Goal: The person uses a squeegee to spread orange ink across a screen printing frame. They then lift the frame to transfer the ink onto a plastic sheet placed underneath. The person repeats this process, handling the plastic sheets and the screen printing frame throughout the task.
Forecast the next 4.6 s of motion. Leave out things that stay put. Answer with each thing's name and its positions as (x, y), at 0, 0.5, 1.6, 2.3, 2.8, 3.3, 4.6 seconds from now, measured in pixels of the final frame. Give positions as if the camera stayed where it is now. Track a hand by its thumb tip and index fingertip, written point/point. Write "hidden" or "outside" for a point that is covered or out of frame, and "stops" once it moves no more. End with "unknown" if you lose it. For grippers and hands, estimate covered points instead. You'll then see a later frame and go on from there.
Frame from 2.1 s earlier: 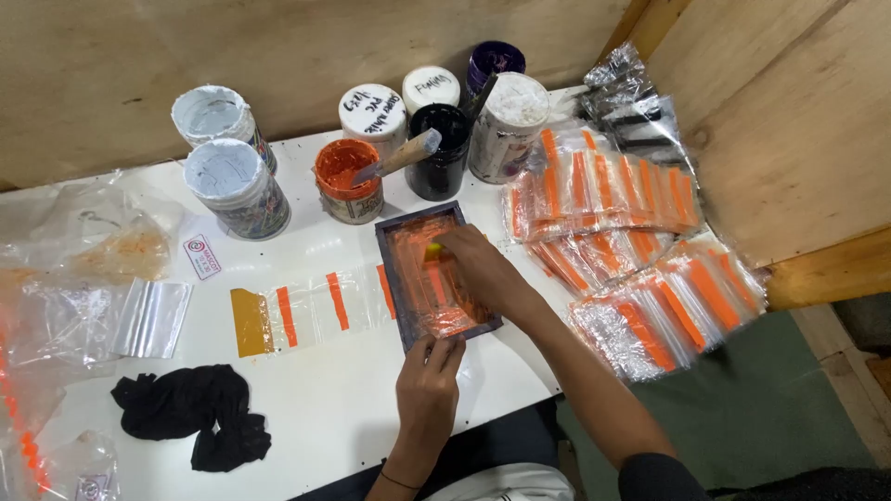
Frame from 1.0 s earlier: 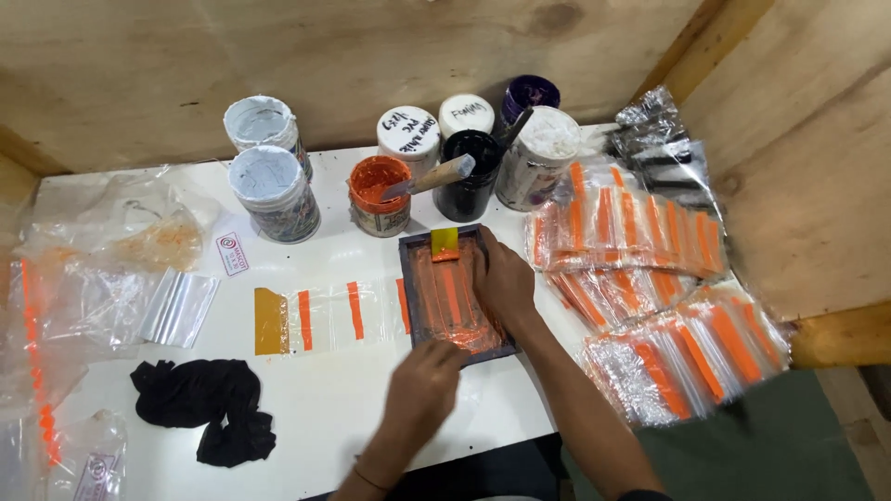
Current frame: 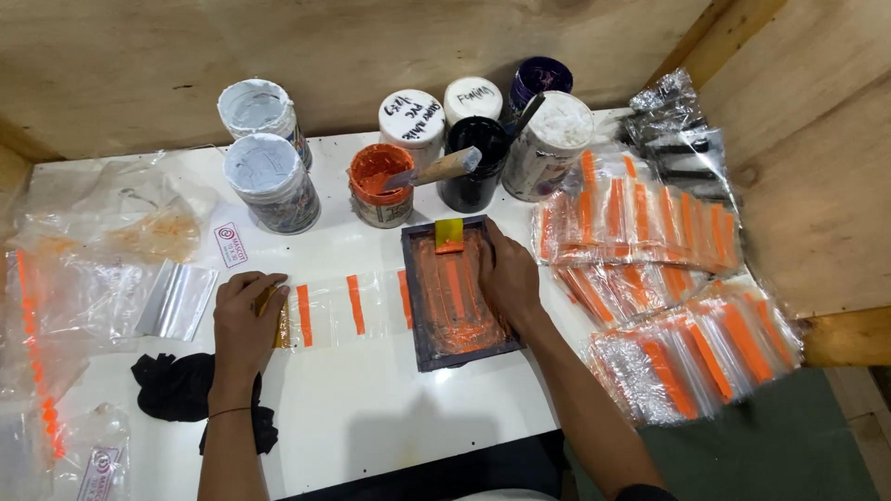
dark screen printing frame with orange ink: (461, 292) (460, 292) (461, 293) (461, 293) (461, 293) (462, 293) (420, 403)
right hand: (485, 243)/(486, 220) (487, 243)/(488, 219) (488, 242)/(490, 218) (488, 241)/(490, 218) (490, 242)/(491, 219) (489, 242)/(490, 218) (368, 360)/(334, 364)

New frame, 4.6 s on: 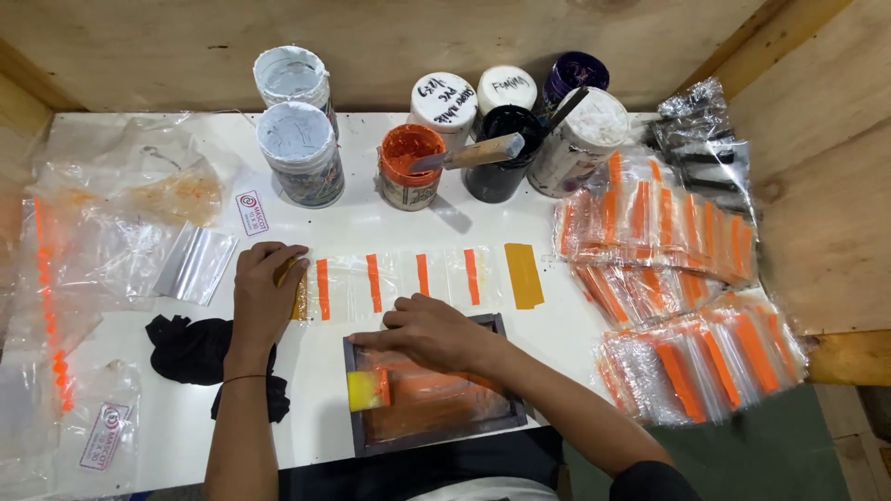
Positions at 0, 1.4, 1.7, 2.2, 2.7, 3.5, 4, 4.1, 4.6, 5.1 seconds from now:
plastic sheet with four orange stripes: (398, 281) (396, 279) (395, 278) (399, 269) (398, 257) (416, 249) (539, 279) (583, 286) (756, 365) (770, 364)
left hand: (302, 260)/(303, 252) (298, 258)/(296, 252) (294, 258)/(293, 249) (292, 253)/(293, 247) (290, 254)/(293, 247) (312, 266)/(319, 255) (425, 303)/(428, 286) (471, 314)/(470, 294) (638, 376)/(639, 350) (683, 386)/(679, 355)
right hand: (386, 339)/(353, 339) (495, 244)/(492, 238) (488, 253)/(482, 240) (492, 244)/(490, 235) (496, 241)/(492, 230) (518, 224)/(516, 214) (656, 249)/(654, 237) (711, 263)/(704, 252) outside/(876, 300) (885, 328)/(871, 309)

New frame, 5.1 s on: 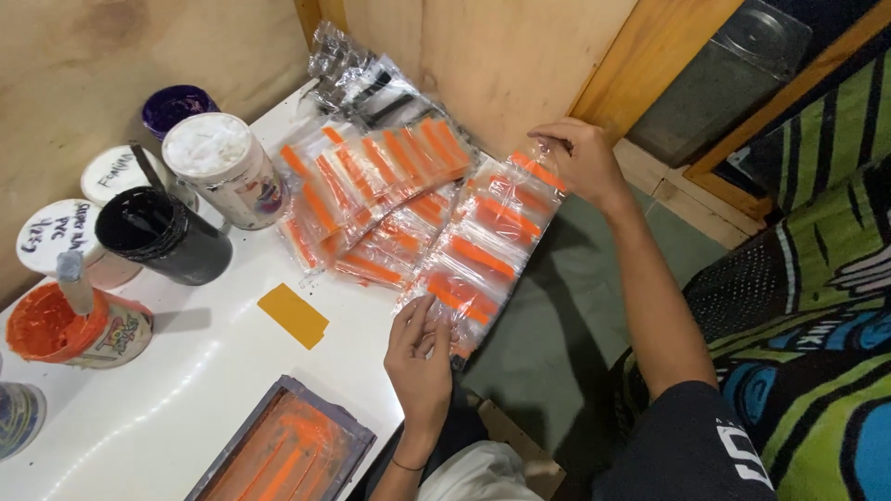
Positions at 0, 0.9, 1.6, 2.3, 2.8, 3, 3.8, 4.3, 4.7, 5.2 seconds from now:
plastic sheet with four orange stripes: (493, 242) (480, 241) outside stops
left hand: (445, 319)/(431, 294) (450, 316)/(432, 288) (438, 328)/(425, 293) (336, 392)/(330, 372) outside outside outside outside outside outside
right hand: (548, 143)/(532, 136) (531, 170)/(541, 189) (532, 163)/(544, 182) (283, 303)/(269, 299) (98, 449)/(86, 445) (4, 486)/outside outside outside outside (14, 463)/outside

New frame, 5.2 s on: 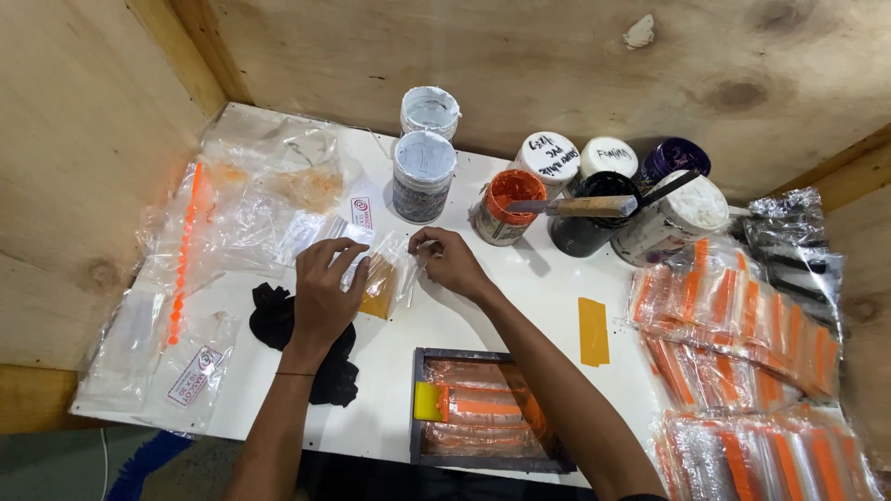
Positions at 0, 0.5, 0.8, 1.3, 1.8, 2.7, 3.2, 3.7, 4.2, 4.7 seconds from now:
clear plastic sheet: (383, 264) (369, 258) (354, 257) (356, 265) (350, 262) (348, 263) (361, 271) stops
left hand: (366, 261)/(366, 248) (326, 263)/(335, 244) (282, 265)/(279, 241) (340, 262)/(342, 248) (329, 258)/(333, 248) (325, 250)/(330, 241) (373, 273)/(364, 255) (358, 267)/(346, 243) (309, 263)/(313, 239) (292, 253)/(288, 226)
right hand: (420, 255)/(411, 251) (405, 258)/(397, 232) (406, 253)/(387, 228) (376, 258)/(369, 241) (368, 267)/(368, 242) (367, 261)/(370, 242) (384, 255)/(376, 241) (400, 253)/(384, 234) (402, 260)/(396, 242) (418, 253)/(407, 251)

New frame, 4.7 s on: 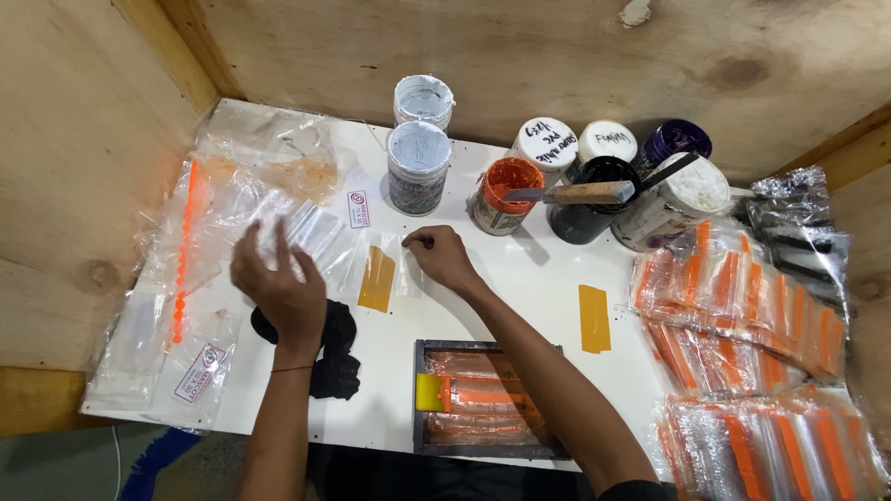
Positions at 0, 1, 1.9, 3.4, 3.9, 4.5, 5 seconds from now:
clear plastic sheet: (359, 259) (441, 273) (526, 286) (546, 290) (553, 293) (549, 291) (547, 289)
left hand: (288, 248)/(282, 220) (337, 259)/(342, 251) (394, 288)/(398, 279) (402, 293)/(406, 274) stops
right hand: (415, 244)/(404, 243) (495, 266)/(486, 271) (562, 288)/(553, 279) (575, 326)/(581, 290) stops

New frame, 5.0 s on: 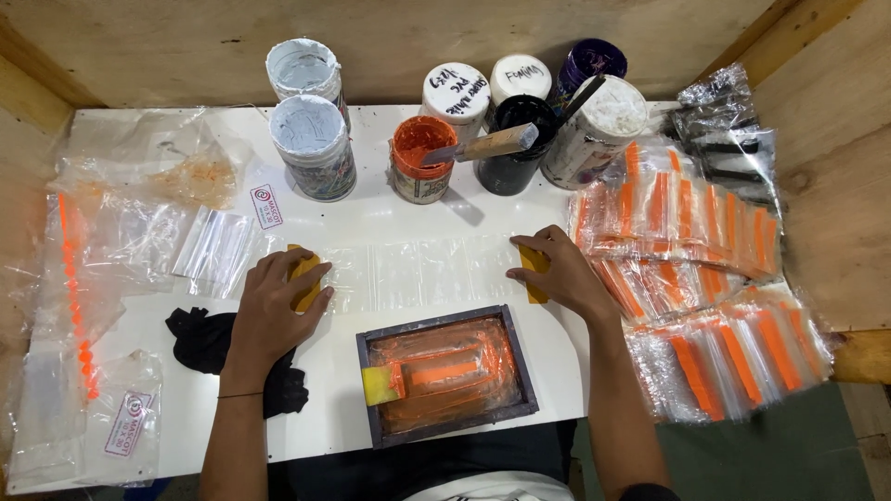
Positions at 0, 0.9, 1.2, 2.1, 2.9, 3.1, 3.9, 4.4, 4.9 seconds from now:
dark screen printing frame with orange ink: (445, 376) (445, 376) (445, 376) (393, 322) (347, 278) stops
small yellow squeegee: (383, 383) (383, 383) (383, 383) (344, 274) (337, 220) stops
clear plastic sheet: (419, 274) (415, 277) (393, 276) stops
left hand: (332, 290)/(331, 267) (329, 293)/(327, 269) (327, 292)/(325, 268) (282, 263)/(287, 251) (291, 268)/(288, 250) (290, 267)/(286, 250) (292, 268)/(289, 249) stops
right hand: (516, 276)/(516, 242) (514, 272)/(513, 241) (459, 302)/(447, 280) (410, 277)/(407, 261) (381, 261)/(396, 249) (382, 262)/(397, 249) (380, 267)/(395, 251) (383, 259)/(395, 248) (369, 233)/(368, 216)

